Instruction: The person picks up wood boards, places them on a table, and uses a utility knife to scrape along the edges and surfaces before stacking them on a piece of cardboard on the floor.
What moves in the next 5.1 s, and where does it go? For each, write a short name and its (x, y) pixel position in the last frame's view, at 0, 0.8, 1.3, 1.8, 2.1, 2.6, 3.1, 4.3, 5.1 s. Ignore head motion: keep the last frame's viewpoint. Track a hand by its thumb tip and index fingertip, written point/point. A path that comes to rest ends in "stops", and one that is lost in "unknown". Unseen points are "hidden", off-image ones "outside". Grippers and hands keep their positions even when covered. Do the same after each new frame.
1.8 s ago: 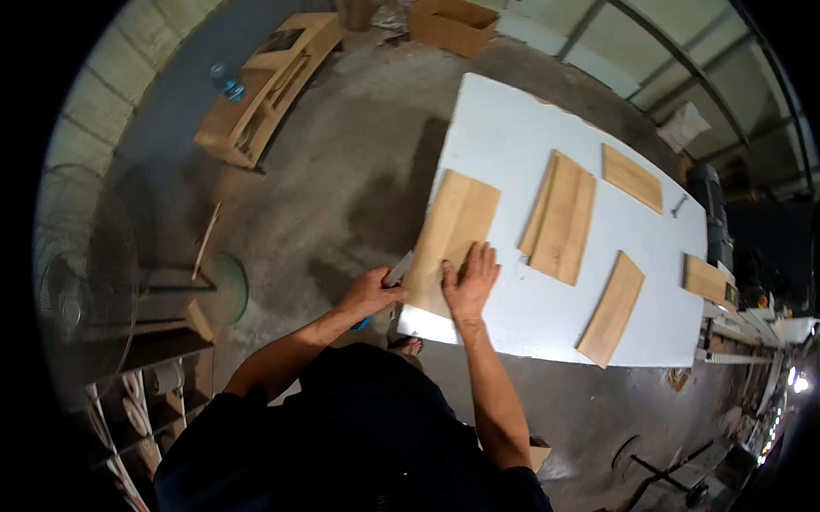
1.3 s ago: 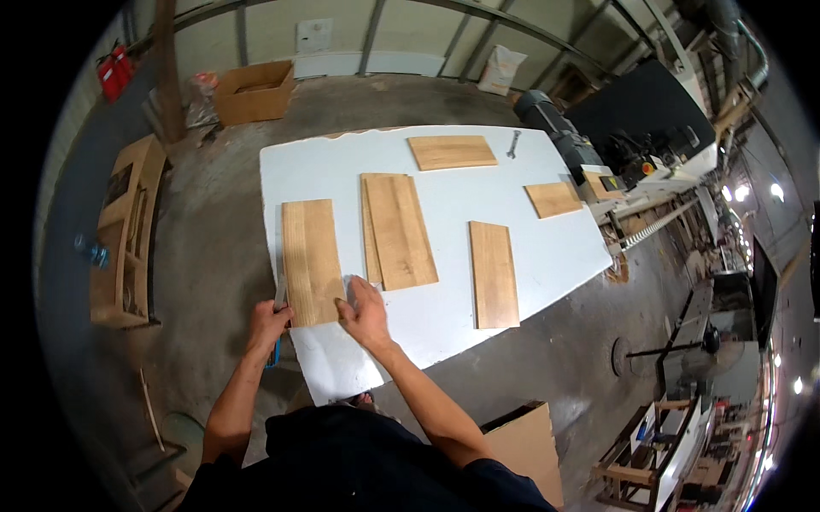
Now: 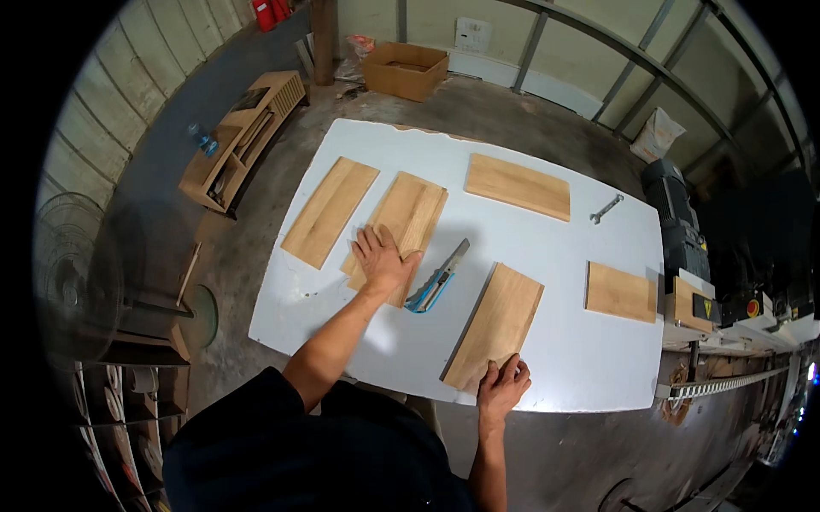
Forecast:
oak-look wood board with dark streak: (405, 237) (330, 213) stops
oak-look wood board: (495, 329) (491, 329) (491, 326) (514, 323) (509, 323) (509, 323) (506, 371) hidden (562, 392)
oak-look wood board: (621, 292) (621, 292) (621, 292) (624, 290) (651, 303) (598, 323) (585, 345) (601, 381) (607, 358)
oak-look wood board: (688, 306) (688, 306) (688, 306) (688, 306) (688, 306) (688, 306) (688, 306) (688, 306) (620, 301)
left hand: (417, 255)/(388, 225) (351, 245)/(326, 208) (434, 352)/(444, 319) (510, 368)/(511, 330) (572, 326)/(573, 286) (500, 299)/(522, 272) (484, 335)/(496, 302) (499, 366)/(534, 331) (516, 358)/(518, 309)
right hand: (492, 365)/(517, 356) (502, 376)/(521, 363) (532, 361)/(544, 352) (626, 311)/(651, 314) (615, 343)/(634, 337) (508, 391)/(541, 375) (517, 391)/(567, 375) (571, 391)/(588, 388) (619, 329)/(649, 323)

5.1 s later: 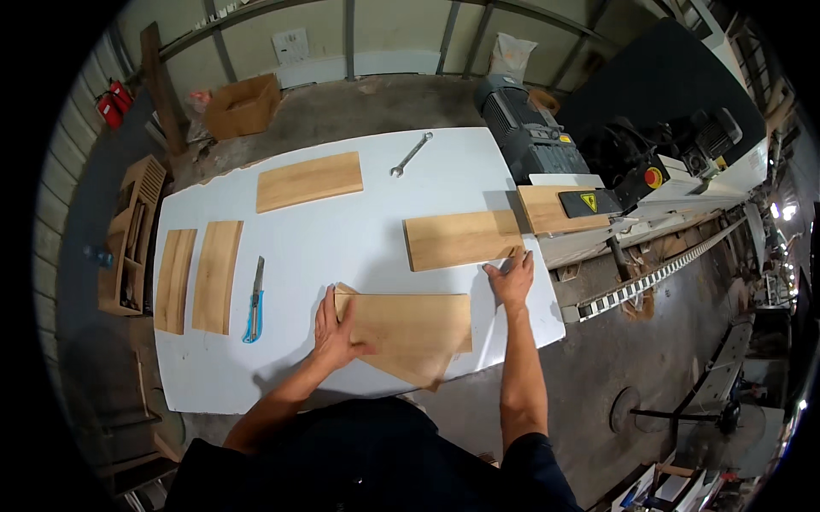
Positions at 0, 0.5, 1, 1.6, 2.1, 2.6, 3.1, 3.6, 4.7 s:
oak-look wood board: (464, 239) (455, 237) (455, 258) (395, 327) (399, 325) (394, 327) (388, 336) hidden hidden
oak-look wood board: (559, 209) (559, 209) (559, 209) (559, 209) (559, 209) (559, 209) (435, 252) (405, 319) (411, 327)
left hand: (369, 344)/(346, 298) (351, 364)/(378, 314) (369, 365)/(381, 313) (368, 367)/(362, 325) (384, 368)/(378, 325) (383, 308)/(365, 277) (375, 290)/(380, 280) (336, 333)/(344, 323) (362, 304)/(356, 278)
right hand: (485, 267)/(520, 245) (458, 272)/(455, 212) (456, 296)/(472, 241) (393, 358)/(395, 313) (440, 383)/(446, 357) (473, 265)/(475, 263) (428, 278)/(425, 283) (451, 345)/(442, 347) (539, 237)/(526, 245)

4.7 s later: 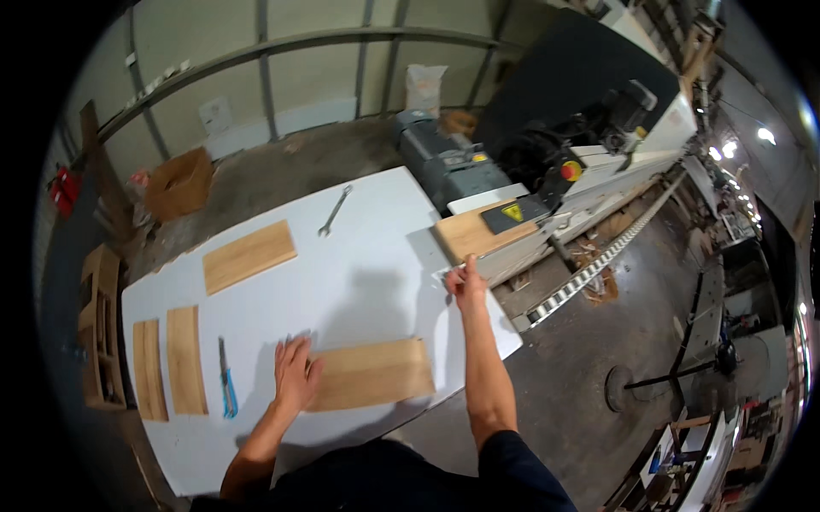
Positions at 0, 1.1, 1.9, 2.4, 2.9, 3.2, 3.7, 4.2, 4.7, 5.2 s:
blue utility knife: (227, 380) (227, 380) (227, 380) (229, 375) (253, 410) (223, 437) (200, 405) (189, 426) (177, 446) (146, 418)
oak-look wood board: (186, 360) (186, 360) (186, 360) (186, 360) (186, 360) (186, 360) (199, 367) (193, 386) (179, 413) (150, 395)
oak-look wood board: (369, 374) (372, 400) hidden hidden hidden hidden hidden hidden hidden hidden
oak-look wood board: (484, 230) (393, 349) (351, 378) stops
left hand: (322, 362)/(311, 340) (321, 353)/(330, 343) (298, 363)/(289, 349) (242, 384)/(225, 376) (269, 426)/(257, 414) (234, 443)/(225, 433) (208, 410)/(198, 405) (204, 427)/(202, 428) (190, 452)/(191, 439) (157, 424)/(158, 421)
right hand: (473, 259)/(464, 269) (419, 367)/(414, 367) (426, 387)/(433, 381) (396, 384)/(395, 367) (260, 395)/(264, 398) (238, 398)/(239, 403) (228, 386)/(232, 376) (237, 399)/(239, 405) (225, 434)/(225, 429) (177, 400)/(181, 406)

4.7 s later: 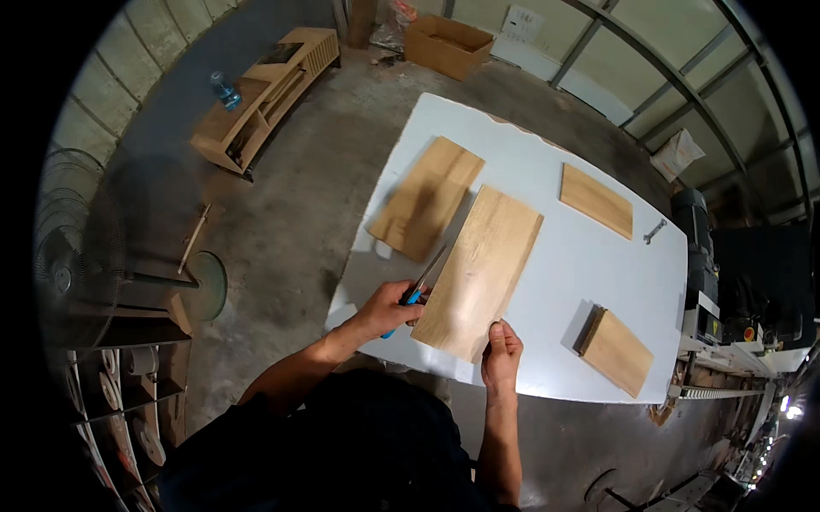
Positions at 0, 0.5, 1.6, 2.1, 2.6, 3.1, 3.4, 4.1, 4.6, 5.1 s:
blue utility knife: (414, 293) (358, 223) (368, 150) (380, 125) (309, 244) (374, 126) (312, 246) (375, 109) (369, 131) (365, 131)
oak-look wood board: (479, 273) (404, 211) (405, 186) (403, 183) (401, 183) (399, 185) (400, 183) (401, 179) hidden hidden
left hand: (425, 310)/(433, 295) (368, 239)/(369, 236) (387, 152)/(396, 145) (408, 141)/(424, 140) (320, 271)/(343, 273) (405, 151)/(422, 148) (326, 275)/(348, 279) (413, 128)/(424, 125) (401, 150)/(416, 146) (395, 140)/(408, 130)
right hand: (497, 323)/(486, 313) (434, 242)/(425, 247) (406, 210)/(428, 197) (409, 212)/(427, 194) stops

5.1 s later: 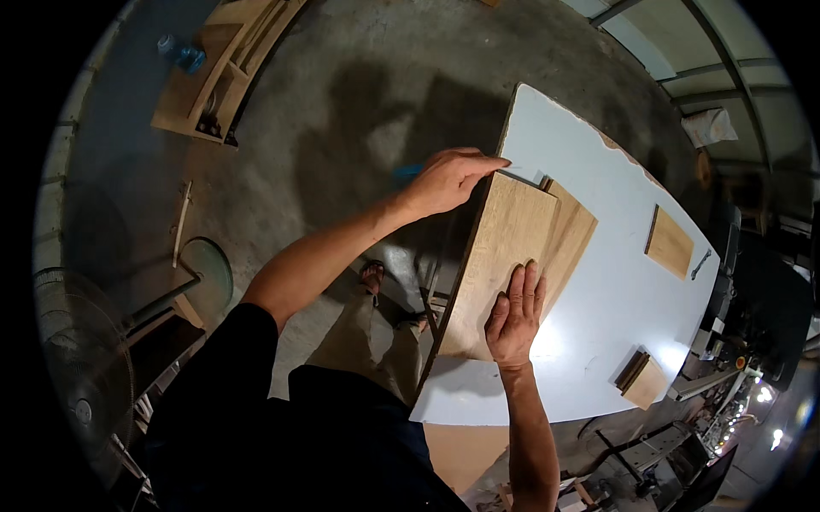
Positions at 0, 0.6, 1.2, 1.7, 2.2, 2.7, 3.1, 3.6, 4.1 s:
blue utility knife: (446, 170) (404, 271) (397, 302) (448, 193) (432, 199) (423, 200) (409, 260) (412, 255) (423, 226)
left hand: (483, 170)/(504, 157) (434, 286)/(468, 273) (424, 326)/(458, 323) (498, 187)/(491, 181) (477, 180)/(473, 175) (453, 189)/(460, 177) (445, 271)/(482, 265) (462, 257)/(486, 249) (471, 216)/(500, 207)

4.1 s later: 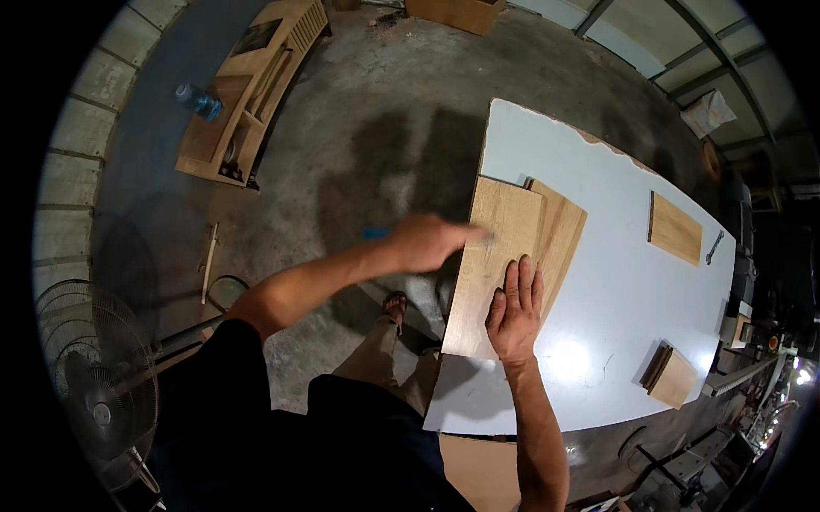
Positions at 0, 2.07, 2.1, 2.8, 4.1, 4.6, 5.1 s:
blue utility knife: (418, 237) (521, 409) (516, 403) (591, 362) (613, 330) stops
oak-look wood board: (495, 266) (580, 373) (575, 369) (593, 333) (593, 333) (593, 333) (580, 327)
oak-look wood board: hidden (741, 343) (741, 343) (741, 343) (678, 386) (671, 378) (648, 359)
left hand: (460, 224)/(485, 212) (524, 380)/(520, 385) (519, 374)/(516, 380) (593, 338)/(585, 332) (646, 367)/(648, 347) (646, 363)/(637, 353) (555, 335)/(525, 302)
right hand: (503, 290)/(513, 262) (579, 364)/(570, 352) (575, 360)/(567, 349) (629, 381)/(635, 371) (671, 401)/(665, 398) (673, 380)/(676, 368) (678, 377)/(678, 366)

